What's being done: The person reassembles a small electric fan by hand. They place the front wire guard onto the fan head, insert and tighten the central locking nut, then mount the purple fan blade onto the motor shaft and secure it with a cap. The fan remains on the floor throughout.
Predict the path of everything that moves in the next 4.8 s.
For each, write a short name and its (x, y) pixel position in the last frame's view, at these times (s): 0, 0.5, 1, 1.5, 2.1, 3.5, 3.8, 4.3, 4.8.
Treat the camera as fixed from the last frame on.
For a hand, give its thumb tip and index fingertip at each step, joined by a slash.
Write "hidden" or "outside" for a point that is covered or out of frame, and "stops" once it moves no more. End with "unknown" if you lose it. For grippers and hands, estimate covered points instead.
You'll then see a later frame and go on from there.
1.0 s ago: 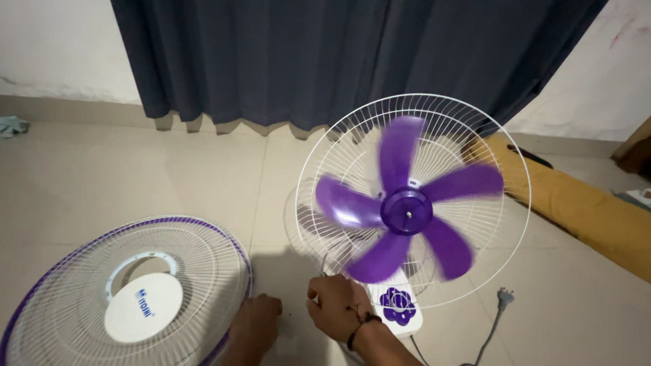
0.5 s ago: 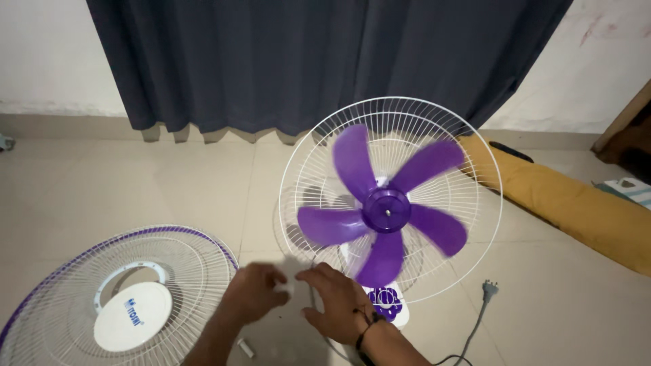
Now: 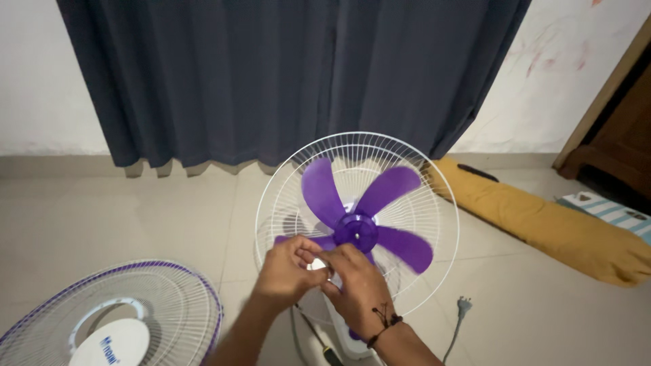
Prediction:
white plastic blade cap: (318, 266) (362, 240) (354, 239) stops
left hand: (325, 274)/(320, 255) (336, 261)/(332, 239) (348, 251)/(346, 229) (353, 244)/(346, 234) (357, 243)/(343, 235) (355, 241)/(342, 239) (355, 240)/(341, 241) (357, 248)/(350, 232) (360, 251)/(348, 234)
right hand: (323, 287)/(321, 257) (362, 254)/(364, 234) (356, 251)/(352, 231) (355, 254)/(356, 213) (370, 261)/(377, 221) (364, 265)/(365, 222) (363, 265)/(363, 221) (373, 269)/(374, 228) (371, 268)/(373, 234)

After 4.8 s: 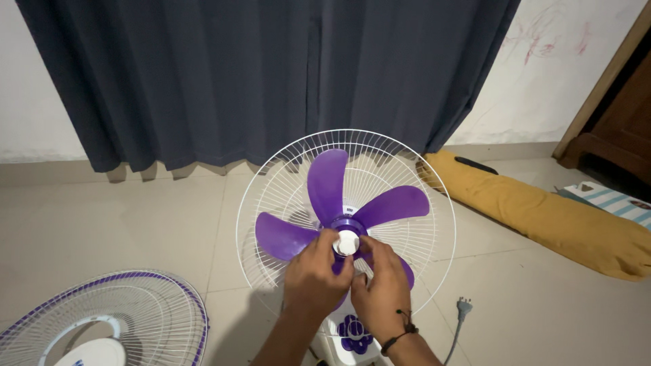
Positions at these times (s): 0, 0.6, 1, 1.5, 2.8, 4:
left hand: (350, 258)/(337, 239) (329, 262)/(330, 247) (332, 247)/(343, 261) (331, 255)/(344, 261) (328, 241)/(339, 231) (331, 248)/(344, 257)
right hand: (362, 276)/(364, 239) (358, 277)/(350, 238) (350, 248)/(353, 224) (358, 259)/(359, 228) (361, 260)/(366, 235) (360, 260)/(368, 230)

